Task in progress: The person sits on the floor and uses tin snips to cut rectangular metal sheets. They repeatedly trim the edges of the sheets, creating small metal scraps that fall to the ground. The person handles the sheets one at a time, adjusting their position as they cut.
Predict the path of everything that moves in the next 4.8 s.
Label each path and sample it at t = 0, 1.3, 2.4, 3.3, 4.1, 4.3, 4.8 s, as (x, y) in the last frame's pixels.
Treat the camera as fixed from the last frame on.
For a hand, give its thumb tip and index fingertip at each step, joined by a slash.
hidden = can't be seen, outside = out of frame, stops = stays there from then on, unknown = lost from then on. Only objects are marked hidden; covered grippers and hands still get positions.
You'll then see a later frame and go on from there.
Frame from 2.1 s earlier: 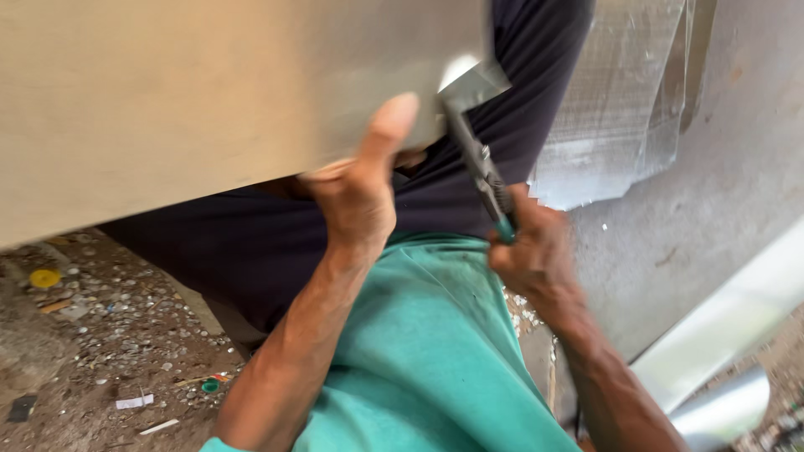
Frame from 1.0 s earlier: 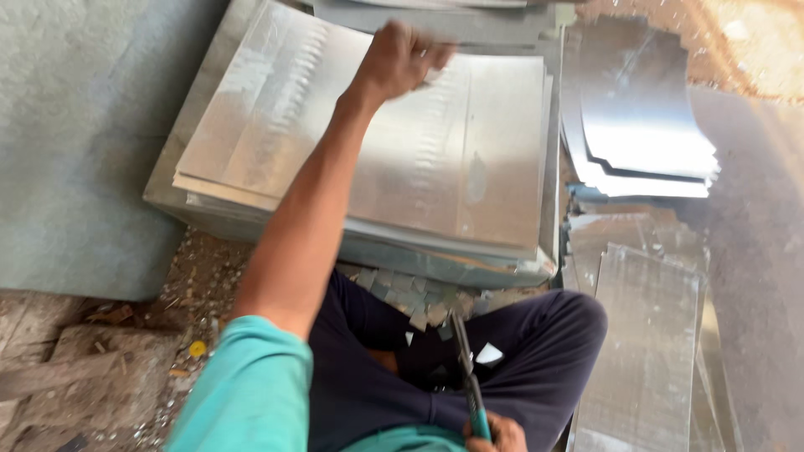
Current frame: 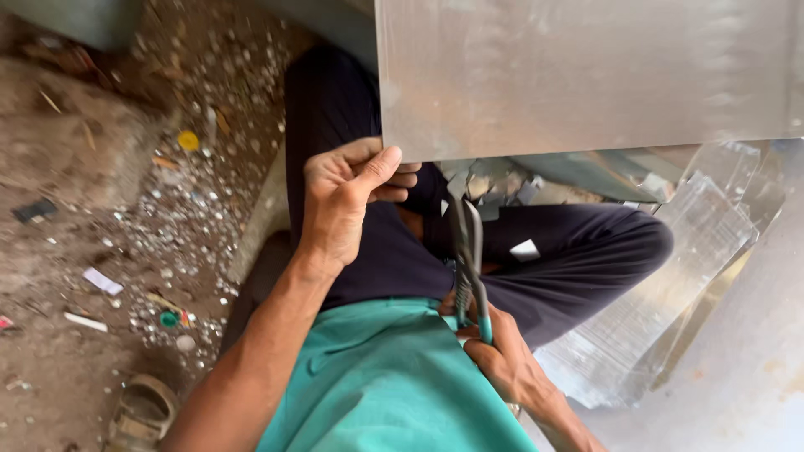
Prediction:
tin snips with teal handles: (470, 270) (469, 230) (528, 289) (485, 290) (463, 254) (465, 254) (527, 297)
rectangular metal sheet: (590, 69) (559, 111) (468, 157) (454, 141) (534, 155) (531, 150) (443, 137)
left hand: (392, 157)/(401, 157) (442, 28)/(423, 80) (550, 233)/(547, 227) (294, 124)/(320, 119) (419, 206)/(420, 201) (434, 146)/(427, 172) (515, 213)/(515, 216)
right hand: (478, 352)/(450, 311) (483, 314)/(476, 303) (500, 341)/(489, 337) (483, 355)/(471, 347) (467, 331)/(447, 310) (468, 325)/(455, 323) (501, 376)/(491, 321)

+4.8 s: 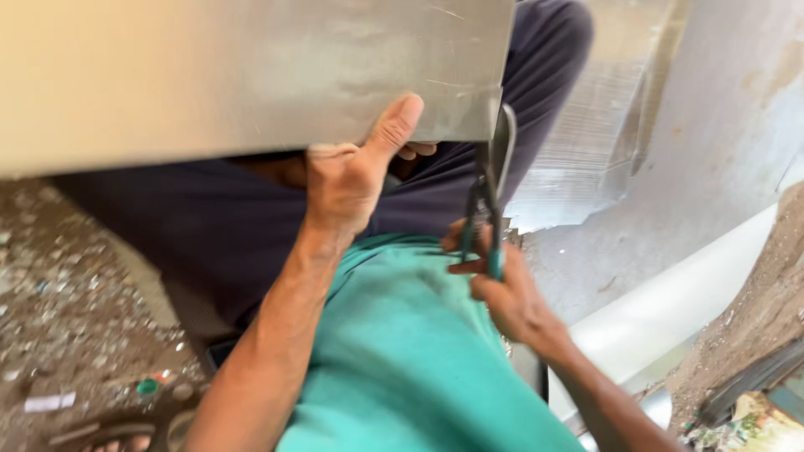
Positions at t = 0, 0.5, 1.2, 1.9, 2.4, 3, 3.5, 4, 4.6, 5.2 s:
tin snips with teal handles: (485, 191) (480, 180) (534, 196) (419, 193) (374, 185) (418, 202) (482, 181) (482, 169) (475, 175) (397, 193)
rectangular metal sheet: (251, 69) (292, 92) (278, 62) (383, 22) (371, 46) (363, 53) (295, 97) (285, 112) (222, 95) (392, 40)
left hand: (411, 121)/(416, 122) (462, 119)/(457, 106) (514, 116)/(498, 96) (240, 143)/(278, 146) (272, 160)/(271, 154) (253, 87)/(268, 88) (456, 116)/(454, 109) (452, 129)/(450, 122) (338, 150)/(333, 95) (268, 164)/(267, 153)
right hand: (484, 292)/(456, 234) (469, 270)/(451, 225) (517, 258)/(506, 252) (459, 291)/(417, 257) (424, 287)/(380, 247) (481, 272)/(434, 246) (477, 277)/(451, 220) (479, 252)/(466, 244) (491, 238)/(488, 239) (441, 291)/(391, 242)

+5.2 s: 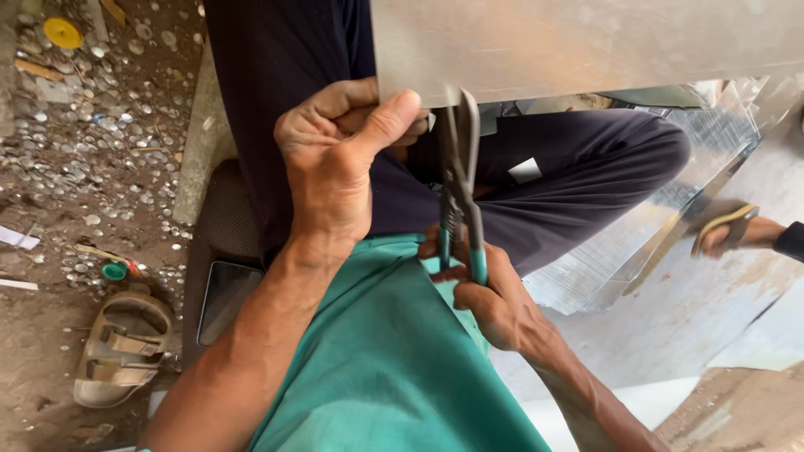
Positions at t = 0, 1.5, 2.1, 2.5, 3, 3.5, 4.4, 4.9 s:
tin snips with teal handles: (460, 191) (529, 193) (522, 195) (534, 201) (501, 169) (502, 168) (434, 157) (420, 137)
rectangular metal sheet: (584, 44) (443, 37) (475, 27) outside hidden hidden hidden hidden
left hand: (395, 107)/(395, 97) (560, 122)/(554, 108) (594, 99)/(579, 94) (544, 141)/(539, 116) unknown
right hand: (471, 298)/(432, 236) (488, 271)/(482, 213) (507, 248)/(502, 238) (504, 262)/(500, 254) (478, 247)/(467, 235) (480, 238)/(471, 227) (457, 274)/(409, 216) (440, 248)/(407, 205)

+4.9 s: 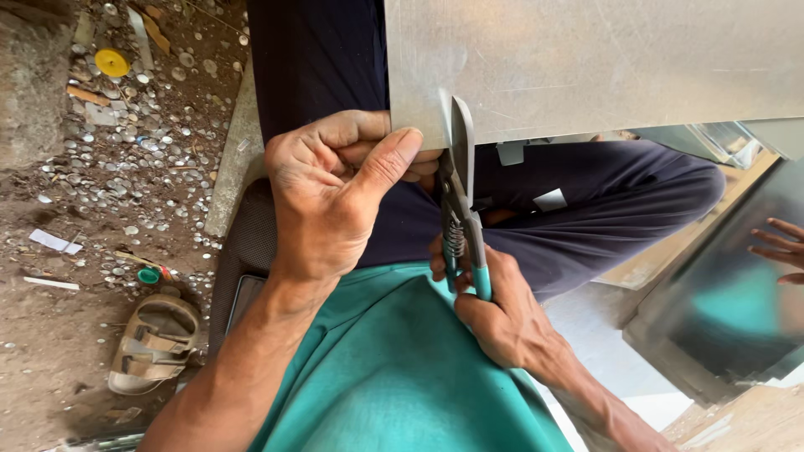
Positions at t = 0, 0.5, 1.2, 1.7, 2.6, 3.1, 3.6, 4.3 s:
tin snips with teal handles: (460, 203) (475, 197) (559, 244) (549, 238) (503, 241) (485, 207) (492, 205) (559, 242)
rectangular metal sheet: (590, 60) (659, 96) (496, 101) (558, 113) (619, 109) (609, 104) (621, 121) (509, 94)
left hand: (405, 141)/(413, 134) outside/(444, 33) (585, 190)/(584, 180) (656, 175)/(639, 159) (423, 144)/(431, 140) (450, 149)/(452, 145) (503, 1)/(459, 97) (599, 188)/(596, 174)
right hand: (471, 309)/(442, 263) (492, 299)/(473, 286) (526, 328)/(519, 265) (541, 299)/(533, 290) (504, 341)/(475, 295) (489, 313)/(463, 257) (503, 295)/(490, 285) (517, 314)/(513, 256)

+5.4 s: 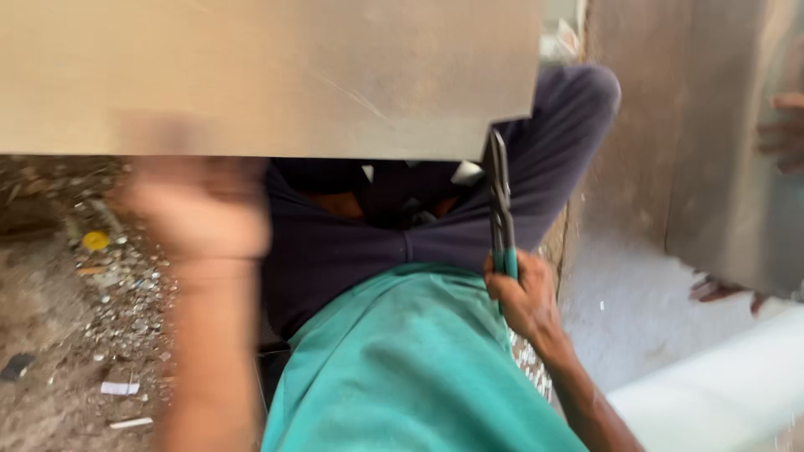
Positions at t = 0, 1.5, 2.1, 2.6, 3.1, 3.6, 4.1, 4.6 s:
tin snips with teal handles: (500, 207) (378, 205) (476, 203) (472, 190) (470, 201) (458, 211) (408, 211) (398, 196)
rectangular metal sheet: (270, 69) (370, 66) (286, 94) (318, 95) (310, 89) (258, 87) (400, 64) (386, 75)
left hand: (131, 130)/(178, 87) (231, 75)/(260, 130) (431, 134)/(429, 125) (456, 126)/(451, 116) (438, 102)/(428, 91) (131, 131)/(189, 99) (305, 162)/(304, 155) (318, 169)/(314, 171)
right hand: (502, 276)/(497, 276) (397, 276)/(400, 277) (461, 293)/(442, 241) (465, 274)/(451, 227) (484, 245)/(478, 227) (481, 270)/(476, 272) (434, 302)/(397, 256) (426, 276)/(406, 262)

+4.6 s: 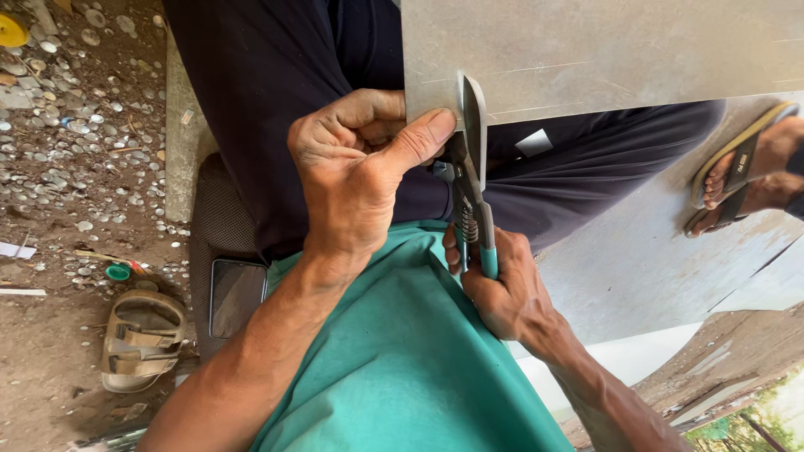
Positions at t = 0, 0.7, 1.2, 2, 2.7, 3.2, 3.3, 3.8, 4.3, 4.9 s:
tin snips with teal handles: (471, 178) (531, 218) (535, 183) (555, 212) (499, 152) (500, 153) (513, 164) (454, 154) (408, 97) (432, 106)
rectangular metal sheet: (597, 53) outside (479, 24) outside hidden hidden hidden hidden hidden hidden
left hand: (432, 133)/(423, 131) (563, 109)/(559, 103) (602, 114)/(594, 103) (585, 146)/(576, 120) unknown
right hand: (480, 278)/(456, 254) (498, 297)/(487, 239) (495, 269)/(492, 216) (521, 252)/(515, 245) (477, 232)/(475, 220) (497, 241)/(483, 222) (508, 249)/(491, 224) (474, 264)/(436, 207) (427, 239)/(379, 166) (480, 241)/(451, 221)

